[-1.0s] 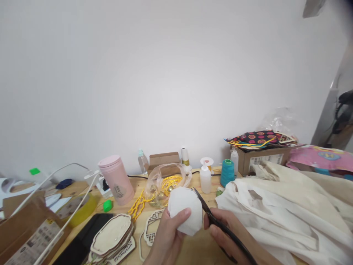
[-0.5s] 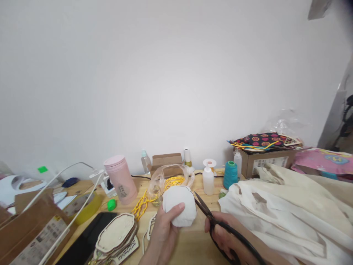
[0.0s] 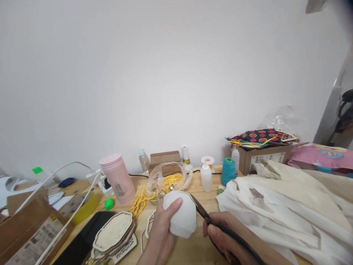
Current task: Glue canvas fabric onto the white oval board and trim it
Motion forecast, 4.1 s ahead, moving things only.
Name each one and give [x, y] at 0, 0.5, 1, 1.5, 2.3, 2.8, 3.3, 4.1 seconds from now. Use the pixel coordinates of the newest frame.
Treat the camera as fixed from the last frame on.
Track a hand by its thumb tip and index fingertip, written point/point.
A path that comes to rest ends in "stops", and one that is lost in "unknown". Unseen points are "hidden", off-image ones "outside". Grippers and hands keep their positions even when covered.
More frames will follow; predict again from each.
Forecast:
white fabric-covered oval board: [180, 213] [178, 213] [189, 218] [191, 217] [189, 218] [187, 220] [185, 219] [188, 223]
large black scissors: [211, 222] [210, 224] [213, 220] [214, 219] [219, 220] [220, 221] [219, 221] [219, 224]
left hand: [181, 197]/[180, 195] [179, 197]/[176, 193] [190, 201]/[184, 191] [192, 200]/[187, 196] [191, 203]/[186, 195] [192, 205]/[187, 198] [190, 205]/[186, 197] [194, 209]/[190, 203]

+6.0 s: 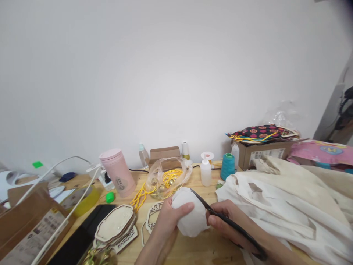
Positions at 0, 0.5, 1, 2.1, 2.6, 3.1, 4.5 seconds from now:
white fabric-covered oval board: [189, 212] [189, 212] [185, 205] [174, 196] [181, 199] [187, 202] [188, 203]
large black scissors: [213, 212] [216, 213] [211, 211] [205, 220] [208, 214] [211, 208] [214, 208]
left hand: [194, 203]/[192, 196] [194, 203]/[191, 194] [184, 195]/[183, 182] [173, 189]/[174, 181] [183, 189]/[179, 180] [188, 191]/[183, 182] [188, 191]/[183, 181]
right hand: [208, 216]/[218, 230] [205, 216]/[220, 226] [206, 216]/[211, 228] [210, 209]/[194, 233] unknown

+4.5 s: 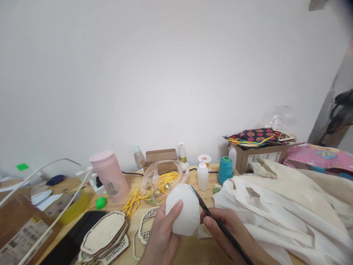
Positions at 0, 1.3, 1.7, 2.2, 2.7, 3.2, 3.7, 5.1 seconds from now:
white fabric-covered oval board: [183, 210] [174, 207] [174, 207] [174, 209] [174, 209] [181, 210] [183, 211] [177, 207]
left hand: [184, 197]/[179, 186] [175, 196]/[170, 182] [175, 196]/[172, 183] [175, 198]/[173, 187] [175, 198]/[172, 186] [181, 200]/[176, 184] [184, 200]/[177, 186] [178, 197]/[172, 184]
right hand: [202, 215]/[209, 233] [201, 218]/[207, 239] [203, 224]/[220, 235] [203, 232]/[210, 236] [209, 232]/[198, 233] [205, 225]/[204, 233] [202, 219]/[213, 235] [202, 224]/[214, 240]

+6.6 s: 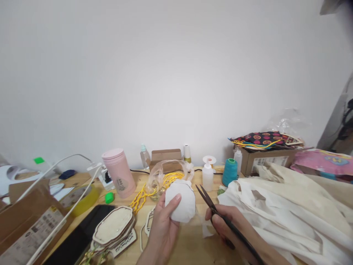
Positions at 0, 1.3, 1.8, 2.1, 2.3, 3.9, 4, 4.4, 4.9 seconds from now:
white fabric-covered oval board: [180, 202] [179, 198] [180, 197] [181, 199] [179, 195] [193, 204] [192, 203] [190, 203] [189, 202]
large black scissors: [216, 213] [213, 213] [222, 202] [226, 196] [223, 201] [216, 211] stops
left hand: [181, 193]/[174, 182] [179, 194]/[174, 183] [179, 193]/[178, 185] [182, 195]/[181, 186] [180, 195]/[177, 183] [196, 200]/[185, 186] [194, 200]/[184, 186] [193, 200]/[181, 185] [191, 199]/[180, 181]

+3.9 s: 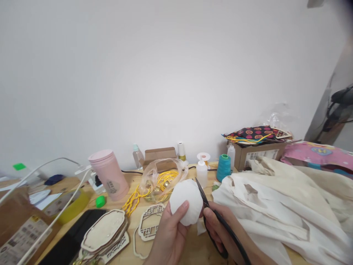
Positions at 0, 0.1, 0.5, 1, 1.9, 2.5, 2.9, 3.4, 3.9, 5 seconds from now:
white fabric-covered oval board: [186, 202] [185, 202] [184, 202] [182, 202] [178, 203] [182, 206] [183, 207] [183, 207] [177, 204] [184, 208]
left hand: [189, 199]/[179, 185] [187, 199]/[177, 185] [186, 199]/[175, 184] [184, 198]/[173, 181] [181, 197]/[173, 181] [185, 201]/[177, 183] [186, 202]/[176, 184] [186, 203]/[177, 185] [181, 201]/[174, 183] [189, 204]/[188, 190]
right hand: [203, 209]/[206, 225] [203, 209]/[205, 223] [203, 208]/[203, 222] [203, 208]/[210, 225] [202, 217]/[211, 228] [202, 214]/[208, 226] [202, 214]/[214, 225] [202, 218]/[212, 227] [201, 211]/[209, 227] [202, 213]/[201, 224]

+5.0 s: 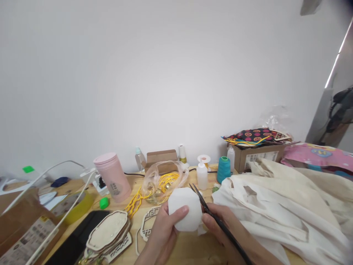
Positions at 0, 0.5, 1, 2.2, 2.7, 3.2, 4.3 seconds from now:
white fabric-covered oval board: [185, 209] [184, 209] [183, 207] [185, 210] [183, 208] [183, 207] [181, 221]
large black scissors: [208, 211] [210, 212] hidden [213, 207] [213, 205] stops
left hand: [189, 205]/[189, 191] [189, 206]/[190, 199] [187, 203]/[184, 191] [188, 205]/[181, 193] [188, 203]/[183, 193] [186, 202]/[182, 194] [190, 234]/[191, 209]
right hand: [201, 214]/[200, 224] [201, 213]/[213, 225] unknown

